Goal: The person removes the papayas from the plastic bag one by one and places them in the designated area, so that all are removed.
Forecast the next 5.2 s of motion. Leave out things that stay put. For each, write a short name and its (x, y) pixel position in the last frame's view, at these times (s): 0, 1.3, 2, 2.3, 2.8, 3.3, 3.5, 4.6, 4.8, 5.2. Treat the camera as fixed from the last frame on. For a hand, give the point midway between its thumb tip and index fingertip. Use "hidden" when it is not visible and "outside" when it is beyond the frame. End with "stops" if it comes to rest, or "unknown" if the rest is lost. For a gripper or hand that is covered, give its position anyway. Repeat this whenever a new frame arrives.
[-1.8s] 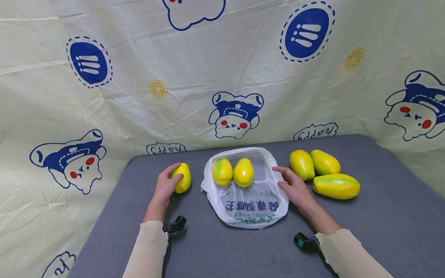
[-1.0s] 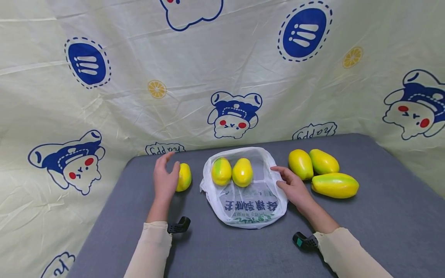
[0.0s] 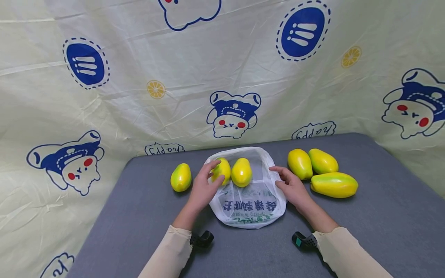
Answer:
yellow-green papaya: (181, 178) (181, 178) (181, 178) (181, 178) (181, 178) (181, 178) (176, 178) (172, 176) stops
yellow-green papaya: (221, 171) (220, 172) (221, 171) (221, 172) (212, 164) (201, 160) (196, 160) (197, 167) stops
left hand: (230, 168) (230, 173) (230, 175) (228, 175) (218, 166) (207, 161) (204, 162) (205, 168) stops

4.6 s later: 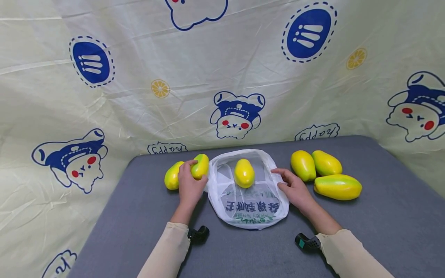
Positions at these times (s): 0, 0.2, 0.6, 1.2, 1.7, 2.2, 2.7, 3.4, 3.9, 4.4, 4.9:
yellow-green papaya: (175, 175) (175, 176) (175, 176) (169, 173) (162, 170) stops
yellow papaya: (244, 173) (244, 173) (244, 173) (244, 173) (244, 173) (244, 173) (244, 173) (245, 172) (242, 173) (236, 172) (217, 179)
left hand: (208, 168) (209, 169) (209, 169) (207, 167) (210, 167) (231, 163) (251, 165) (257, 171) (252, 172) (244, 171) (225, 178)

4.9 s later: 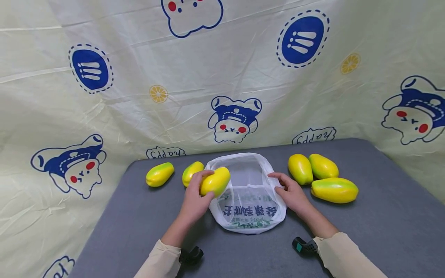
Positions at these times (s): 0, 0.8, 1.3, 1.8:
yellow papaya: (215, 183) (194, 200) (187, 204) (185, 205)
left hand: (222, 181) (200, 197) (193, 201) (190, 202)

